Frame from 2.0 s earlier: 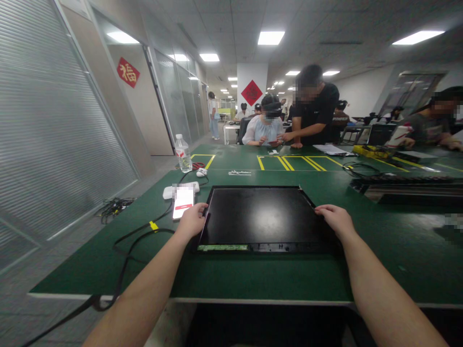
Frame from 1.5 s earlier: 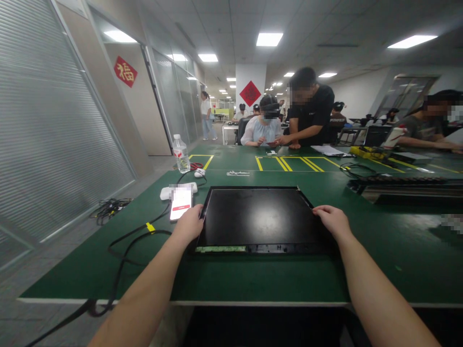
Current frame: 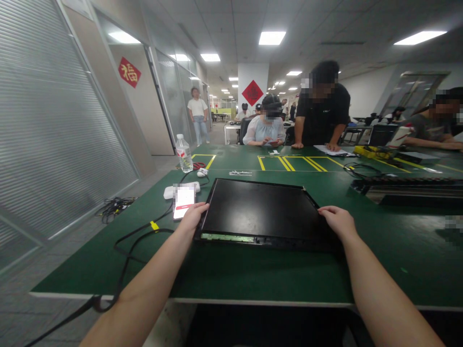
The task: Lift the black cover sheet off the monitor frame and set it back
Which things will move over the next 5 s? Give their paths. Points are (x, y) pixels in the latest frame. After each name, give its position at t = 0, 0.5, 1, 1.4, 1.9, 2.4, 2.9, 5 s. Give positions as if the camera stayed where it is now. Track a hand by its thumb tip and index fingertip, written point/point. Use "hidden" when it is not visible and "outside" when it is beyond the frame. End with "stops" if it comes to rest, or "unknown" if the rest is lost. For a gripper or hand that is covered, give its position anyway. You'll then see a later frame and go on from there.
black cover sheet: (265, 209) (265, 209) (265, 209) (264, 207) (264, 208) (263, 208) (263, 207) (270, 197)
left hand: (212, 204)/(207, 203) (213, 205)/(208, 199) (219, 205)/(213, 198) (219, 204)/(218, 197) (219, 209)/(219, 196) (216, 211)/(218, 195) (215, 209)/(218, 196) (206, 201)/(211, 189)
right hand: (321, 212)/(319, 213) (321, 211)/(319, 213) (321, 211)/(319, 213) (321, 211)/(318, 213) (321, 212)/(318, 213) (321, 212)/(318, 213) (321, 211)/(317, 213) (336, 199)/(326, 198)

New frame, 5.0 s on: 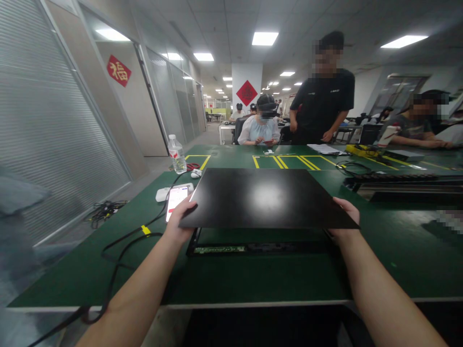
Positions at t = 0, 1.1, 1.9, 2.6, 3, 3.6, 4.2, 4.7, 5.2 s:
black cover sheet: (265, 197) (333, 190) (340, 192) (332, 194) (332, 192) (307, 192) (280, 193) (256, 199) (239, 198)
left hand: (200, 203)/(205, 190) (214, 219)/(216, 215) (216, 223)/(218, 220) (216, 225)/(219, 222) (217, 225)/(220, 222) (214, 218)/(217, 213) (196, 201)/(202, 198) (191, 199)/(197, 193) (181, 196)/(184, 184)
right hand: (329, 197)/(320, 197) (355, 205)/(371, 203) (341, 205)/(355, 203) (334, 208)/(336, 204) (334, 205)/(335, 203) unknown

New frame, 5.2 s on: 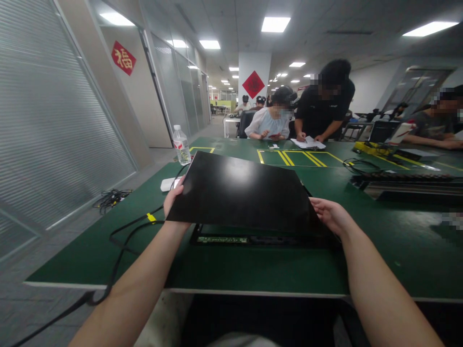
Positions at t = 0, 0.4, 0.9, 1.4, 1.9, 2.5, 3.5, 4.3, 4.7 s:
black cover sheet: (242, 191) (245, 194) (249, 195) (250, 195) (252, 196) (256, 198) (260, 202) stops
left hand: (185, 186)/(188, 175) (192, 187)/(194, 178) (198, 187)/(200, 179) (200, 188)/(202, 180) (201, 189)/(202, 180) (208, 191)/(208, 183) (212, 195)/(212, 187) stops
right hand: (313, 209)/(304, 199) (320, 203)/(319, 199) (322, 203)/(325, 200) (323, 203)/(328, 200) (323, 204)/(327, 202) (323, 205)/(328, 202) (323, 208)/(322, 207) stops

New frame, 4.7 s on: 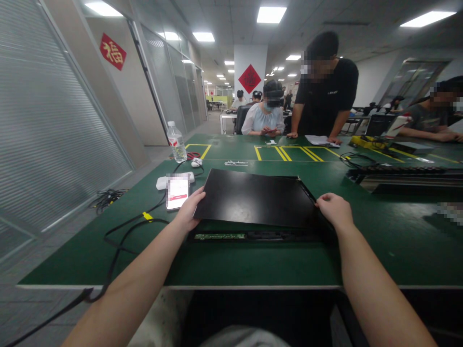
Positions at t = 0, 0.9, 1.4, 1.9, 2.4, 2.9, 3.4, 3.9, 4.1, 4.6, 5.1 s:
left hand: (208, 194)/(209, 185) (208, 195)/(209, 188) (209, 195)/(209, 186) (209, 195)/(209, 186) (210, 196)/(210, 186) (210, 197)/(210, 187) (208, 204)/(210, 201) stops

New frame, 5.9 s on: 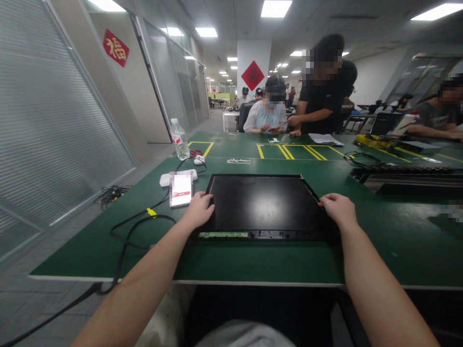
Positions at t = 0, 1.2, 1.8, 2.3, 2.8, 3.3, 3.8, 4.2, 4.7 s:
left hand: (212, 205)/(213, 198) (212, 206)/(214, 199) (204, 203)/(205, 204) (202, 200)/(208, 198) (208, 194)/(205, 186) (211, 195)/(212, 188) (214, 195)/(202, 185) (218, 192)/(214, 186) (215, 195)/(216, 184)

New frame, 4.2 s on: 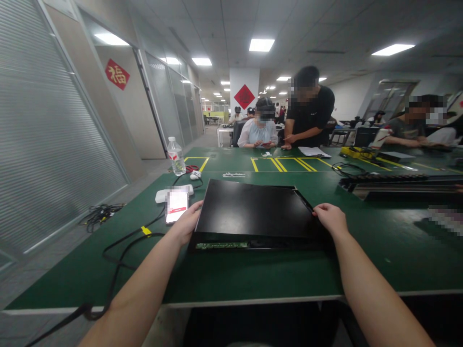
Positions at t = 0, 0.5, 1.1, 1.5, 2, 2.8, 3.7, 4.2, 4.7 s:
black cover sheet: (258, 209) (258, 208) (257, 205) (257, 202) (256, 199) (278, 193) (314, 192) (335, 192) hidden
left hand: (215, 206)/(211, 201) (212, 210)/(213, 198) (212, 208)/(214, 196) (211, 207)/(213, 192) (198, 202)/(202, 192) (203, 197)/(209, 199) (217, 224)/(220, 221) stops

